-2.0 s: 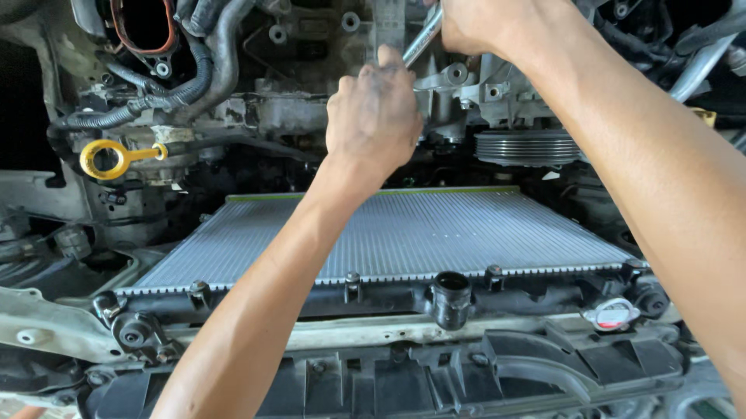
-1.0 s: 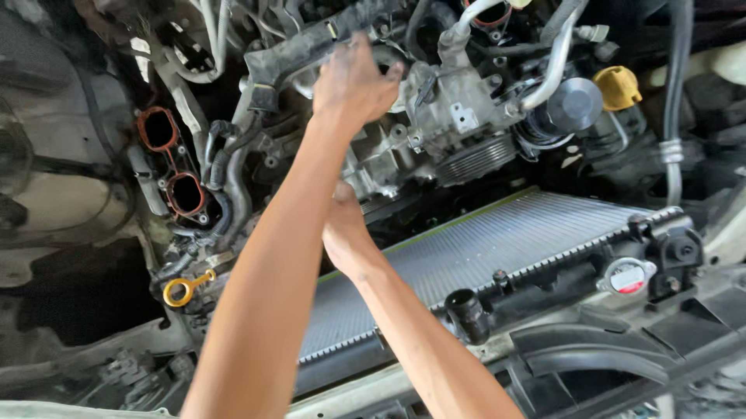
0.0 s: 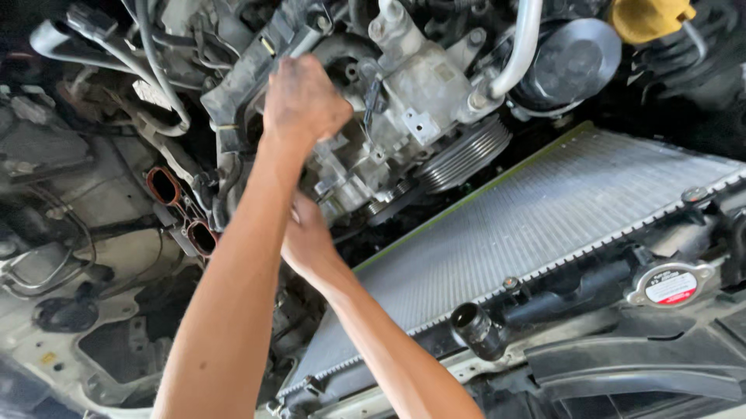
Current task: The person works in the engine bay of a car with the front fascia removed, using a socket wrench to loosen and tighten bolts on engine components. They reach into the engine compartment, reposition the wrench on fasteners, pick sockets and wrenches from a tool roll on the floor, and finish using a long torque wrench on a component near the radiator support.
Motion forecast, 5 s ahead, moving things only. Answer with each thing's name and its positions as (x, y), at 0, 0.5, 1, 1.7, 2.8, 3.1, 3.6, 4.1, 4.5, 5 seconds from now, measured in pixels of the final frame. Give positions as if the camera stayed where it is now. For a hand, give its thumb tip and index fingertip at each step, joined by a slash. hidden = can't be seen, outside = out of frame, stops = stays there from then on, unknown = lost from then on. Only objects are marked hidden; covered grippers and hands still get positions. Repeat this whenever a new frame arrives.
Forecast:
chrome ratchet wrench: hidden (242, 159) (327, 170) (316, 166) (309, 176) (335, 174) (223, 173) (222, 182) (319, 167) (323, 172)
left hand: (326, 116)/(314, 98) (336, 117)/(323, 90) (329, 99)/(317, 95) (329, 102)/(309, 86) (334, 89)/(309, 69) (327, 96)/(319, 104) (316, 108)/(313, 95) (318, 114)/(312, 100) (327, 91)/(320, 103) (339, 79)/(313, 78)
right hand: (267, 201)/(258, 188) (230, 169)/(234, 170) (330, 198)/(318, 223) (304, 185)/(294, 210) (273, 214)/(279, 204) (347, 201)/(338, 218) (213, 162)/(207, 156) (217, 177)/(210, 167) (319, 208)/(320, 233) (327, 213)/(321, 233)

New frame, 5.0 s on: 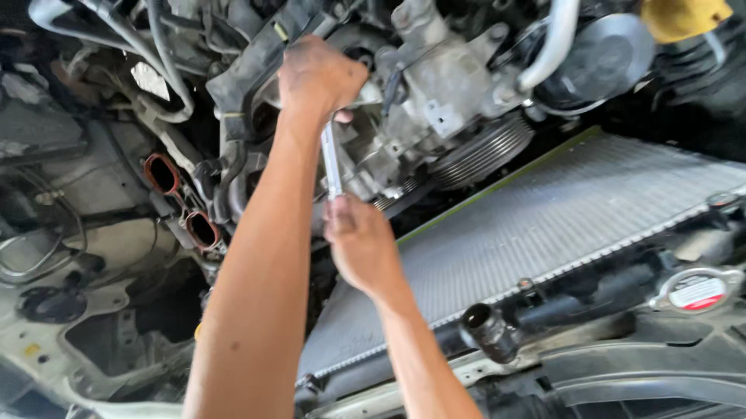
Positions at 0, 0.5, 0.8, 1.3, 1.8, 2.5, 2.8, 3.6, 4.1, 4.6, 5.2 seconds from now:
chrome ratchet wrench: (331, 161) (321, 167) (320, 166) (319, 166) (324, 162) (259, 163) (330, 168) (230, 138) (223, 136) (213, 134) (257, 154)
left hand: (351, 64)/(323, 62) (349, 83)/(335, 76) (348, 91)/(336, 67) (343, 83)/(328, 72) (349, 85)/(329, 60) (350, 102)/(338, 61) (337, 68)/(324, 77) (317, 104)/(305, 84) (305, 91)/(288, 85) (318, 110)/(305, 93) (323, 114)/(312, 91)
right hand: (334, 203)/(327, 224) (297, 197)/(286, 192) (258, 188)/(258, 198) (297, 204)/(298, 212) (309, 210)/(312, 212) (267, 194)/(252, 199) (343, 206)/(335, 227) (331, 196)/(325, 195) (214, 169)/(209, 175) (190, 136)/(185, 131) (210, 149)/(201, 139)

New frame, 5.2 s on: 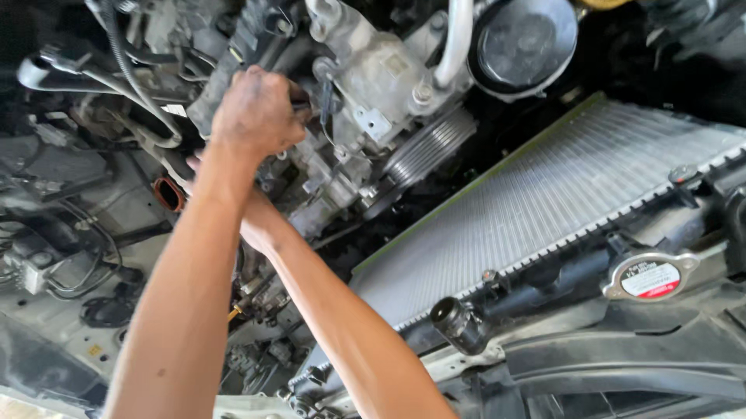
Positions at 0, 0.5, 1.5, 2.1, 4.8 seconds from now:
chrome ratchet wrench: (242, 169) (274, 178) (282, 172) (288, 170) (358, 114)
left hand: (302, 121)/(290, 100) (291, 100)/(279, 101) (282, 93)/(271, 91) (293, 90)/(275, 90) (340, 4)/(357, 14)
right hand: (194, 172)/(189, 162) (244, 195)/(240, 205) (288, 211)/(278, 202) (275, 204)/(282, 216) (345, 179)/(357, 173)

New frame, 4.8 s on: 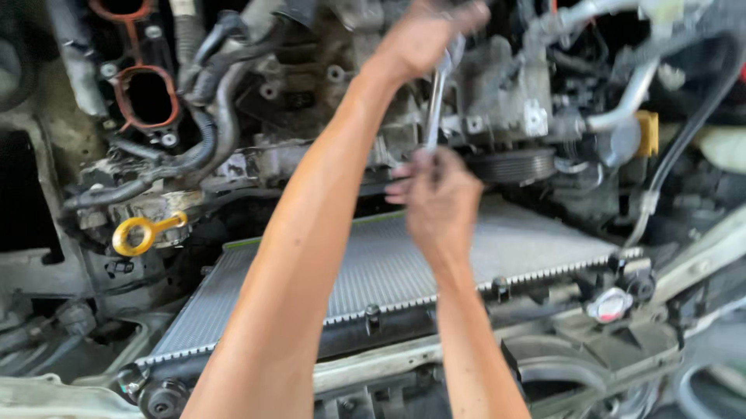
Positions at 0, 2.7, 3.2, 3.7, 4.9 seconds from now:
chrome ratchet wrench: (436, 105) hidden hidden (379, 53) outside
left hand: (494, 24)/(466, 36) (347, 95)/(334, 83) (331, 118)/(326, 98) (355, 284)/(332, 277) (339, 284)/(331, 297)

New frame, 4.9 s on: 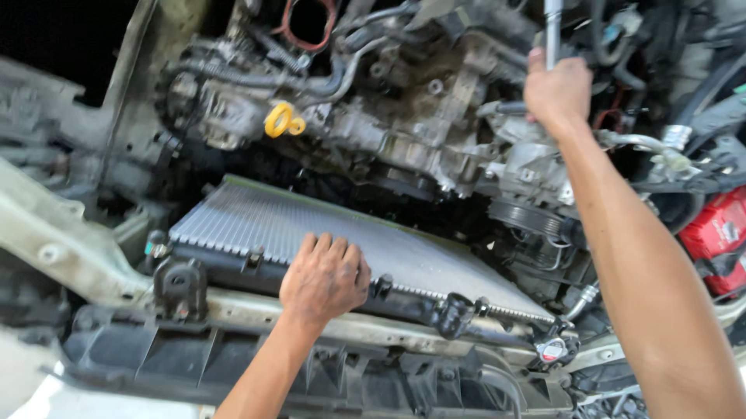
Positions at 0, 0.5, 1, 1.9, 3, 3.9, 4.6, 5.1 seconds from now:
chrome ratchet wrench: (551, 44) (545, 39) (541, 50) (483, 128) (534, 46) (489, 94) (516, 57) (495, 91)
right hand: (533, 44)/(540, 88) (531, 48)/(531, 85) (531, 52)/(538, 81) (487, 115)/(519, 125) (522, 58)/(523, 96) (496, 88)/(520, 103) (511, 65)/(521, 108) (499, 89)/(517, 103)

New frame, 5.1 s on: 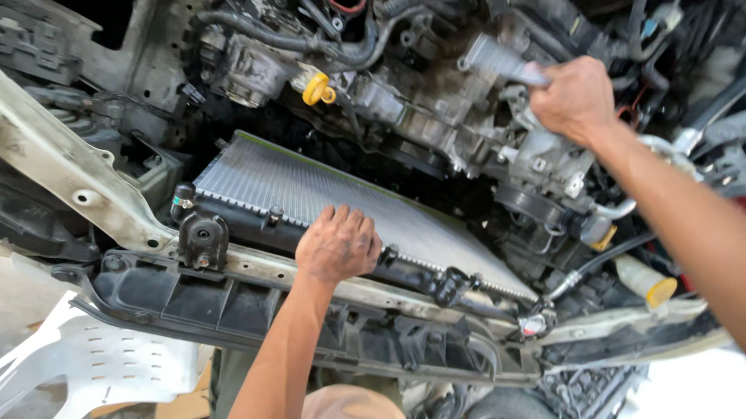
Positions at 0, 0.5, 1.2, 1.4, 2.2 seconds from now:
chrome ratchet wrench: (521, 71) (509, 94) (589, 34) (500, 84) (536, 14)
right hand: (527, 70)/(541, 86) (529, 94)/(532, 91) (561, 49)/(555, 72) (525, 102)/(533, 105) (532, 52)/(535, 73)

